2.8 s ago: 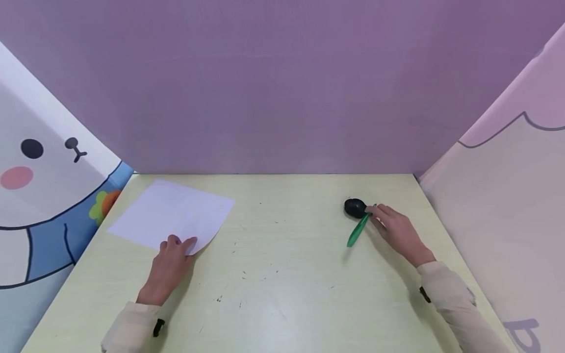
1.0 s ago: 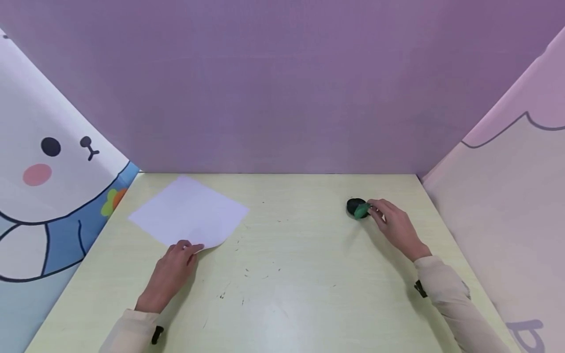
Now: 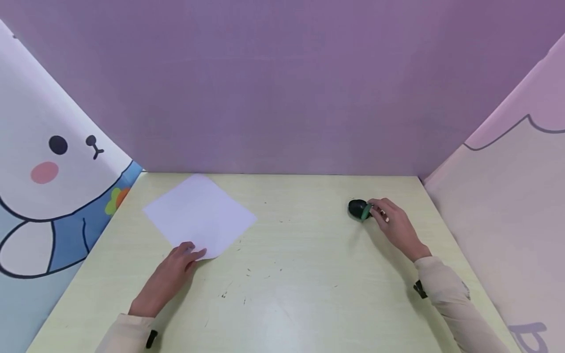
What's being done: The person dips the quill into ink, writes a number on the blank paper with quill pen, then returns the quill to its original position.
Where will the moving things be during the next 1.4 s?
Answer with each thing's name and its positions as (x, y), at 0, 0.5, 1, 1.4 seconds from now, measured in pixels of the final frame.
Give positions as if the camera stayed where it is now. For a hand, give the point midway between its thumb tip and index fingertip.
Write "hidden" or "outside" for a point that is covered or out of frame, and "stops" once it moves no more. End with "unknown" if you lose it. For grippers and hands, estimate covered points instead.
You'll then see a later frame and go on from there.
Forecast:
left hand: (200, 259) (199, 257) (186, 248) (180, 243)

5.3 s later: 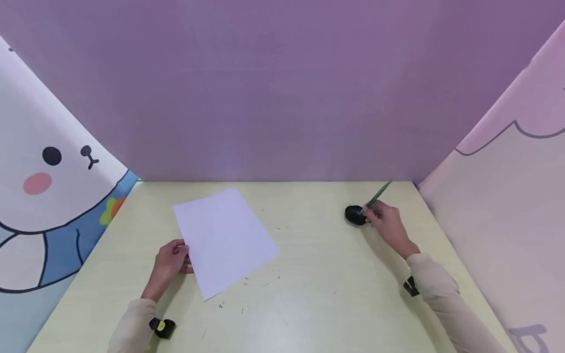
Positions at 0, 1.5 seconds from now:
white sheet of paper: (223, 239) (232, 249)

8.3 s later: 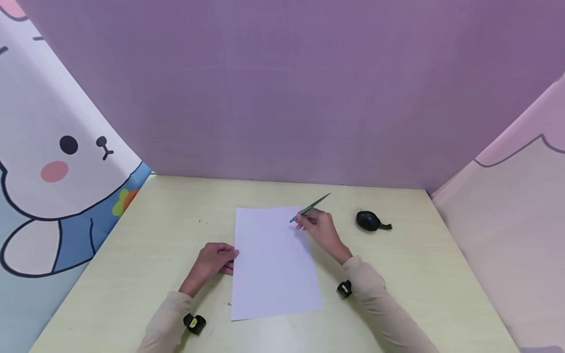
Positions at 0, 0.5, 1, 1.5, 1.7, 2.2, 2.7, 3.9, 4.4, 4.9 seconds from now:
green feather quill pen: (309, 208) (305, 207) (295, 208) (290, 209) (289, 208) (286, 208) (285, 208) (282, 213) (280, 215) (280, 218)
right hand: (295, 217) (291, 217) (282, 219) (277, 220) (277, 219) (275, 218) (274, 219) (270, 226) (268, 229) (268, 233)

